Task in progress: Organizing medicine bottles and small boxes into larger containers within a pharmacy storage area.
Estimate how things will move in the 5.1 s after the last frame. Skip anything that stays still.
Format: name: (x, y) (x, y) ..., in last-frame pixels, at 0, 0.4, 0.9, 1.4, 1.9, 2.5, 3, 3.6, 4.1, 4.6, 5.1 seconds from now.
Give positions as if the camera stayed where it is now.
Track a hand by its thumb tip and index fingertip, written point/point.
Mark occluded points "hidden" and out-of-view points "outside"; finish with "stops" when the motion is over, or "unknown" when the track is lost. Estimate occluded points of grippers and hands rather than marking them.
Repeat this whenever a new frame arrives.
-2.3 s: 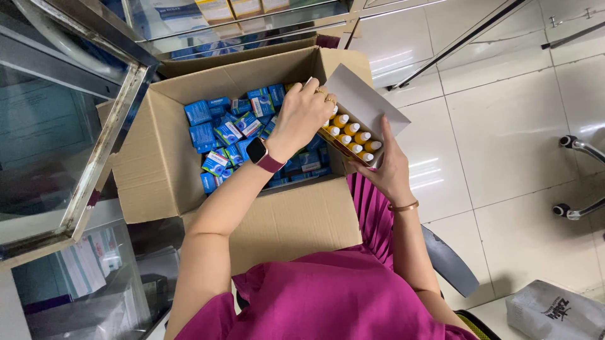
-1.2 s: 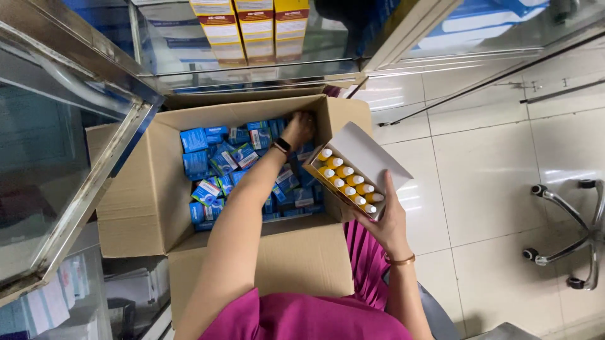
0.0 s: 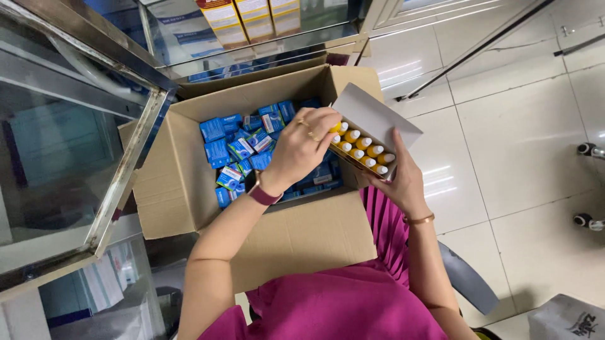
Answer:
yellow medicine carton: (364, 149) (358, 146) (355, 146) (351, 144) (347, 139) (350, 136) (353, 136) (350, 120) (309, 69) outside outside
left hand: (335, 133)/(339, 117) (322, 133)/(332, 120) (316, 124)/(312, 109) (317, 127)/(316, 114) (314, 127)/(314, 111) (322, 130)/(316, 112) (319, 122)/(317, 113) (307, 129)/(317, 122) (318, 144)/(302, 116) (290, 136)/(285, 128) (288, 133)/(286, 128)
right hand: (365, 176)/(398, 130) (362, 176)/(394, 130) (361, 179)/(393, 127) (395, 176)/(398, 136) (373, 166)/(374, 140) (371, 157)/(371, 139) (370, 163)/(365, 147) (386, 158)/(410, 144) (328, 99)/(323, 79) outside outside

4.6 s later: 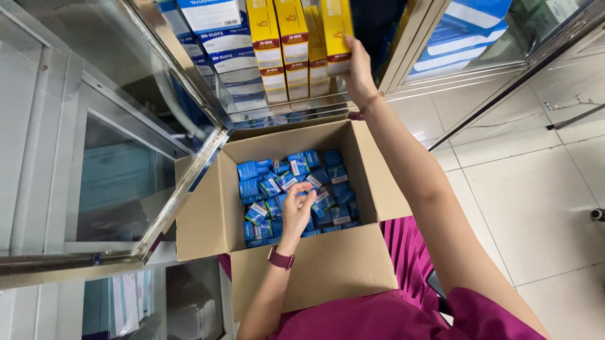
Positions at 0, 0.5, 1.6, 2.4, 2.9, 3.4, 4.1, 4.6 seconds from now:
yellow medicine carton: (337, 33) (320, 8) (311, 16) (311, 16) (311, 16) (311, 16) (311, 16) hidden
metal-framed glass cabinet door: (477, 38) (477, 38) hidden hidden hidden hidden (556, 166) (556, 166)
large blue and white Suremed box: (477, 9) (477, 9) (477, 9) (457, 6) (434, 14) (548, 98) (374, 188) (368, 189)
left hand: (314, 193)/(310, 186) (312, 191)/(310, 187) (321, 192)/(318, 186) (422, 27)/(434, 2) (393, 4)/outside (405, 135)/(420, 113) (335, 214)/(345, 201) (329, 220)/(320, 181)
right hand: (351, 38)/(340, 36) (333, 6)/(319, 12) unknown

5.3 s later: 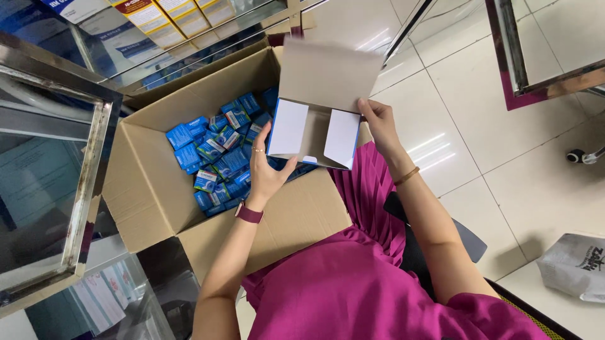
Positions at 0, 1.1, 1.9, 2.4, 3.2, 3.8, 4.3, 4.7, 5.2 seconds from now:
large blue and white Suremed box: (317, 130) (318, 127) (320, 130) (321, 128) (322, 128) (321, 125) (317, 121) (319, 118) (321, 119)
small blue Suremed box: hidden hidden hidden hidden hidden hidden (316, 122) (348, 118) (349, 118)
left hand: (295, 157)/(265, 123) (271, 136)/(279, 146) (264, 135)/(252, 123) (264, 136)/(262, 125) (239, 148)/(239, 129) (238, 142)/(235, 123) (323, 133)/(295, 103) (355, 121)/(336, 119) (220, 97)/(212, 91)
right hand: (357, 105)/(348, 109) (336, 120)/(384, 74) (379, 111)/(364, 108) (375, 110)/(377, 108) (361, 127)/(369, 111) (380, 125)/(370, 122) (378, 125)/(364, 125) (379, 126)/(368, 124) (382, 125)/(371, 122)

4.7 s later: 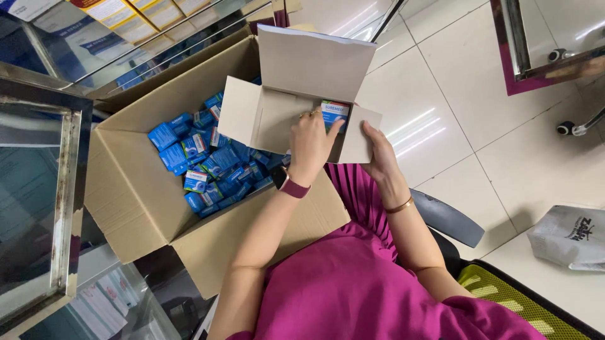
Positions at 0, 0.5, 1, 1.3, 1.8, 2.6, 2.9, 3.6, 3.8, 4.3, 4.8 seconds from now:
small blue Suremed box: hidden hidden hidden (243, 153) (270, 142) (297, 136) (310, 141) (324, 140) stops
left hand: (341, 120)/(321, 117) (191, 102)/(181, 96) (253, 148)/(256, 140) (238, 154)/(236, 143) (273, 148)/(264, 130) (295, 118)/(291, 114) (309, 130)/(303, 123) (239, 97)/(239, 97) (194, 115)/(190, 113) (226, 158)/(226, 135) (172, 119)/(179, 103)

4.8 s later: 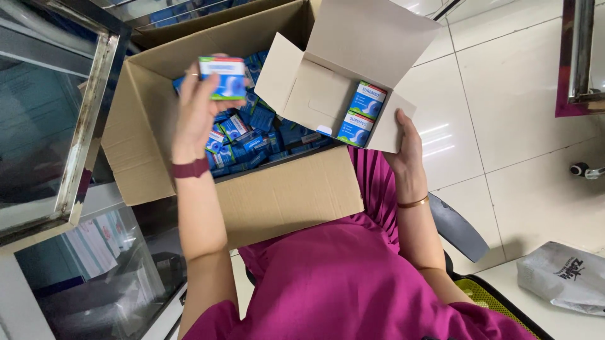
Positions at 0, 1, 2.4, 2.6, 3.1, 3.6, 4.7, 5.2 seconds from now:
small blue Suremed box: (222, 78) (336, 90) stops
small blue Suremed box: hidden hidden hidden (208, 84) (323, 106) (321, 113) (326, 122) (326, 122)
left hand: (214, 72)/(224, 57) (332, 102)/(325, 83) (233, 110)/(214, 91) (232, 89)/(192, 66) (332, 110)/(310, 86) (323, 119)/(309, 100) (225, 70)/(216, 64) (257, 153)/(253, 129)

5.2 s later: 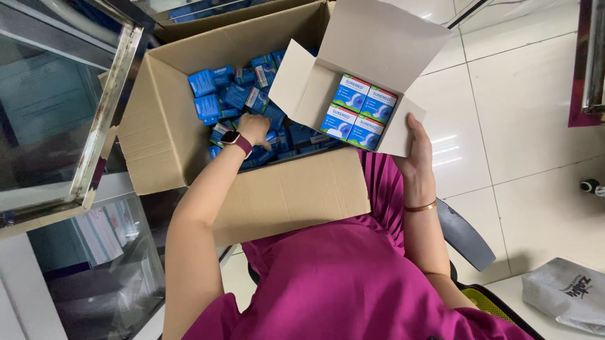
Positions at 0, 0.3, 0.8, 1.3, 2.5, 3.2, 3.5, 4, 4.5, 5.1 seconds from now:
small blue Suremed box: hidden (267, 139) (247, 97) (319, 102) (325, 79) (324, 78) (324, 80) (325, 79) (324, 80) (323, 84)
small blue Suremed box: hidden hidden (227, 135) (227, 135) (227, 135) (237, 122) (240, 118) (325, 107) (323, 110) (321, 116)
left hand: (267, 150)/(265, 127) (261, 148)/(263, 127) (243, 104)/(236, 82) (305, 109)/(312, 105) (304, 92)/(301, 94) (234, 138)/(213, 111) (249, 124)/(220, 93) (330, 110)/(319, 82) (325, 113)/(309, 94) (326, 114)/(324, 96)

